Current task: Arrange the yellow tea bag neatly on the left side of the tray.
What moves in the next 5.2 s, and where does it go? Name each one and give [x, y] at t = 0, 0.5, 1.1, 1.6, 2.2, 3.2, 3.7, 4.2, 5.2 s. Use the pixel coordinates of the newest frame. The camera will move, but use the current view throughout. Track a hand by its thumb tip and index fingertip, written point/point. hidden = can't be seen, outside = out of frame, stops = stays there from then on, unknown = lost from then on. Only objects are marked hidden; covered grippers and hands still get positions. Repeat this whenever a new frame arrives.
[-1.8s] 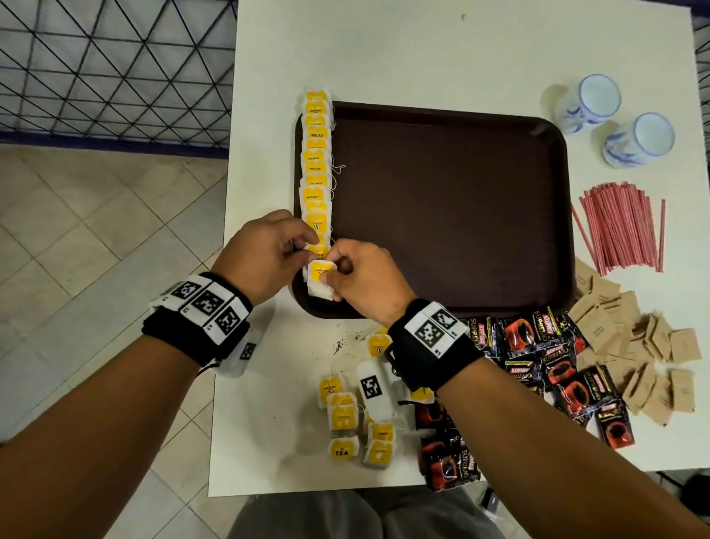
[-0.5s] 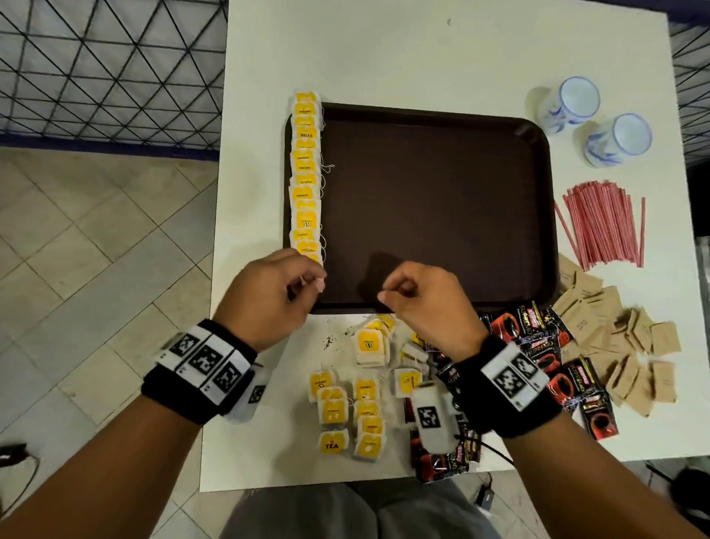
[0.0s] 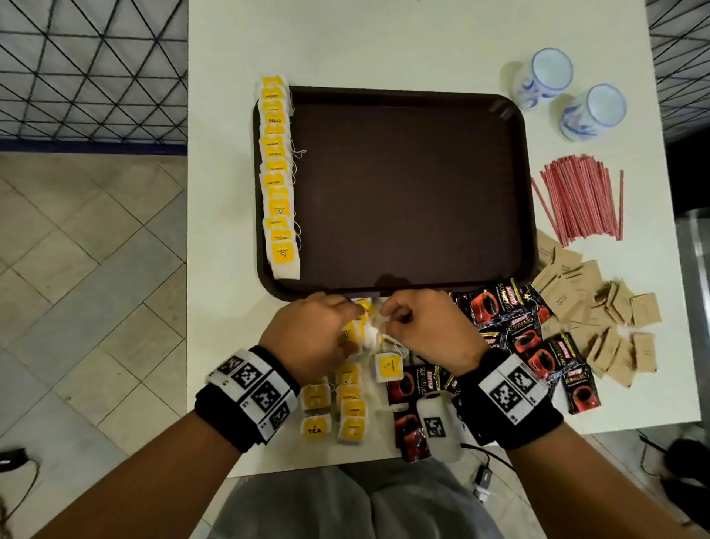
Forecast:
yellow tea bag: [355, 331] [355, 333] [350, 310] [324, 227] [312, 117] [306, 84] stops
yellow tea bag: [374, 326] [371, 327] [369, 315] [375, 282] [352, 194] [310, 118] [302, 101] stops
black and red coffee sachet: hidden hidden hidden hidden hidden hidden hidden [406, 374] [404, 400]
left hand: [361, 343]/[367, 309] [364, 343]/[370, 325] [352, 310]/[349, 297] [320, 224]/[319, 222] [309, 107]/[314, 104] [298, 76]/[307, 69] [263, 99]/[270, 89] [333, 311]/[333, 306] [358, 346]/[359, 340]
right hand: [382, 324]/[379, 315] [367, 339]/[361, 327] [371, 316]/[366, 312] [384, 274]/[382, 277] [360, 181]/[356, 181] [315, 103]/[317, 97] [350, 153]/[353, 146] [383, 315]/[383, 310] [391, 368]/[384, 357]

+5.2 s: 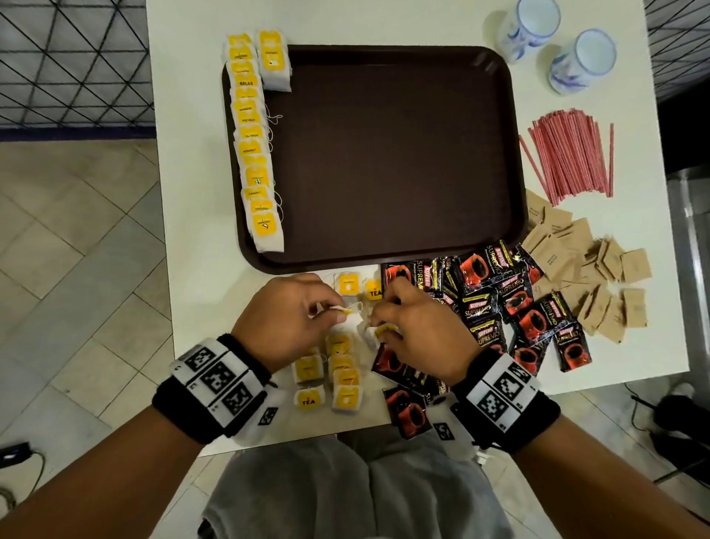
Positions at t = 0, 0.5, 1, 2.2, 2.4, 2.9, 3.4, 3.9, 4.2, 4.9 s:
yellow tea bag: [346, 315] [316, 248] [295, 147] [283, 79] [281, 77] [280, 72] [275, 67] stops
yellow tea bag: [383, 331] [387, 313] [397, 262] [293, 120] [288, 114] [284, 106] [278, 96] stops
yellow tea bag: [348, 284] [348, 284] [348, 284] [348, 284] [348, 284] [348, 284] [348, 284] [350, 291] [351, 295] [352, 305]
left hand: [346, 313]/[347, 308] [313, 245]/[315, 241] [287, 137]/[293, 134] [275, 55]/[278, 51] [268, 62]/[276, 49] [264, 53]/[274, 47] [274, 135]/[277, 121] [342, 307]/[353, 303] [346, 327]/[350, 318] [338, 318]/[340, 315]
right hand: [382, 335]/[374, 325] [389, 310]/[390, 310] [391, 261]/[404, 257] [297, 110]/[299, 105] [290, 103]/[295, 101] [284, 94]/[298, 81] [331, 117]/[332, 110] [381, 279]/[372, 284] [387, 304]/[379, 311] [377, 314]/[376, 294]

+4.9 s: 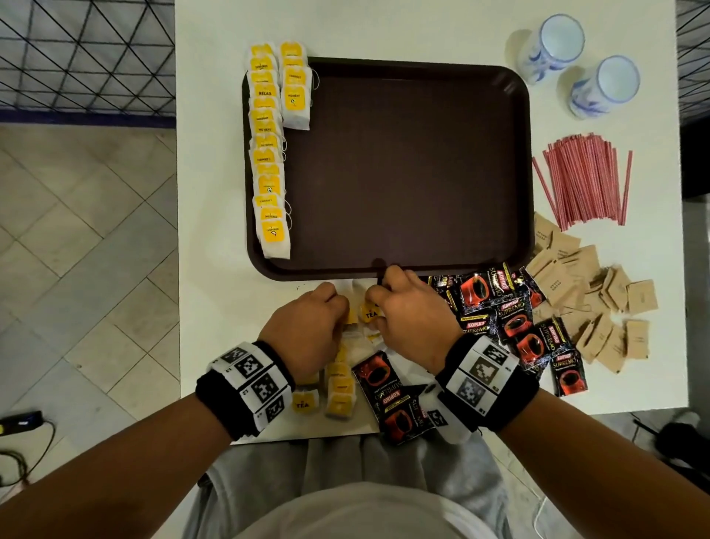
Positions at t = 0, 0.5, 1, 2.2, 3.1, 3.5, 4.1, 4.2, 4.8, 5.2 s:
yellow tea bag: [352, 315] [338, 318] [328, 319] hidden [313, 176] [300, 130] [305, 121] [303, 119] [297, 100] [295, 112]
yellow tea bag: [369, 313] [369, 314] hidden [388, 315] [376, 203] [336, 160] [308, 152] [306, 149] [296, 138] [296, 135]
left hand: [336, 327]/[338, 323] [327, 332]/[327, 327] [320, 324]/[311, 321] [346, 352]/[342, 339] [315, 180]/[312, 165] [297, 125]/[307, 114] [304, 108]/[309, 105] [303, 107]/[309, 99] [286, 105]/[293, 94] [256, 150]/[260, 142]
right hand: [375, 326]/[375, 306] [374, 331]/[365, 308] [370, 321]/[371, 319] [381, 317]/[389, 313] [383, 200]/[383, 196] [344, 154]/[336, 149] [313, 146]/[316, 138] [310, 144]/[313, 136] [301, 135]/[310, 131] [312, 87]/[305, 97]

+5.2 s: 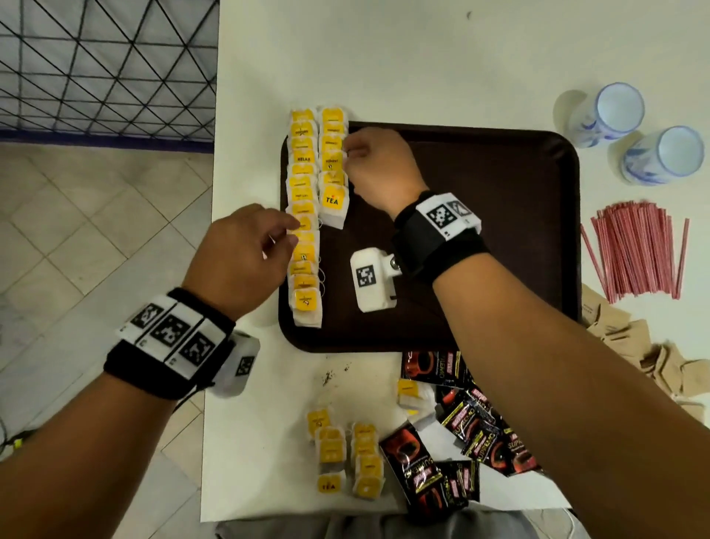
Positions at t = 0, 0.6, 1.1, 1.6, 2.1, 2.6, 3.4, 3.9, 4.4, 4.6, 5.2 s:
yellow tea bag: hidden hidden [340, 442] [367, 409] [373, 408] [379, 421] [377, 415] [373, 388] [360, 368] [347, 330] [337, 239]
yellow tea bag: hidden hidden [367, 465] [386, 435] [400, 420] [409, 416] [439, 383] [439, 386] [442, 375] [427, 350] [370, 268]
yellow tea bag: hidden hidden hidden [361, 387] [355, 373] stops
left hand: [293, 236]/[296, 225] [344, 483]/[339, 417] [343, 469]/[346, 436] [351, 432]/[356, 418] [355, 425]/[371, 407] [368, 433]/[368, 430] [375, 422]/[366, 427] [366, 395]/[384, 396] [359, 385]/[370, 377] [348, 341]/[364, 328] [339, 240]/[342, 234]
right hand: [351, 165]/[342, 170] [379, 424]/[380, 399] [372, 476]/[362, 437] [399, 440]/[389, 426] [411, 423]/[402, 410] [412, 429]/[426, 423] [452, 382]/[471, 385] [457, 396]/[459, 389] [450, 382]/[460, 382] [428, 356]/[443, 354] [376, 272]/[374, 270]

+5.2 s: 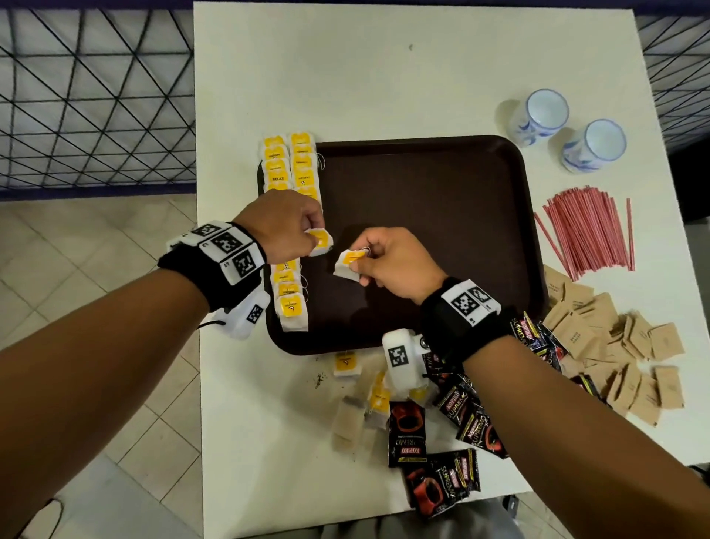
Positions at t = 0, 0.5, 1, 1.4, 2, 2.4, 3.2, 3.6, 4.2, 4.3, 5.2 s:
yellow tea bag: [318, 240] [315, 220] [310, 213] stops
yellow tea bag: [351, 263] [324, 248] [312, 234] stops
yellow tea bag: [348, 422] [348, 422] [348, 422] [348, 422] [351, 417] [353, 413] [329, 285] [316, 256] [314, 242] stops
yellow tea bag: [400, 376] [400, 376] [400, 376] [400, 376] [397, 376] [413, 353] [397, 306] [351, 283] [318, 266] stops
left hand: [319, 237]/[321, 232] [308, 216]/[318, 202] [303, 210]/[308, 194] [309, 270]/[306, 262] [365, 464]/[364, 402] [351, 441]/[363, 409] [329, 285]/[334, 281] [318, 252]/[323, 247] [307, 236]/[301, 227] [302, 250]/[296, 242] [349, 383]/[347, 372]
right hand: [355, 265]/[353, 262] [333, 251]/[332, 247] [322, 237]/[323, 237] [379, 310]/[379, 299] [409, 390]/[389, 368] [416, 357]/[415, 354] [406, 306]/[400, 306] [359, 280]/[352, 280] [321, 264]/[325, 261] [320, 261]/[325, 258] [379, 400]/[378, 382]

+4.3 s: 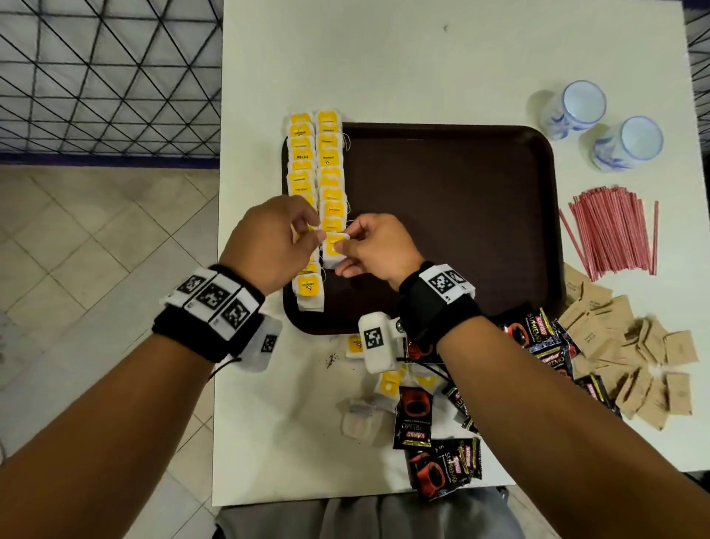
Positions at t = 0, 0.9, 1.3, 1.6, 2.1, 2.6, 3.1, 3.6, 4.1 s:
yellow tea bag: [355, 345] [363, 349] [362, 352] [360, 359] [363, 346] [340, 268] [338, 258] hidden hidden
yellow tea bag: [388, 387] [387, 380] [386, 383] [386, 385] [397, 356] [389, 323] [351, 290] [334, 273] [335, 264]
left hand: [322, 232]/[316, 224] [359, 368]/[357, 357] [372, 367]/[353, 372] [369, 372]/[360, 348] [368, 345]/[358, 345] [338, 260]/[342, 257] [334, 253]/[342, 242] [325, 243]/[341, 242] [338, 300]/[336, 293]
right hand: [337, 245]/[342, 242] [388, 386]/[387, 369] [388, 387]/[375, 372] [391, 386]/[387, 381] [416, 374]/[419, 371] [399, 324]/[404, 321] [355, 286]/[358, 282] [339, 268]/[342, 268] [370, 299]/[379, 291]

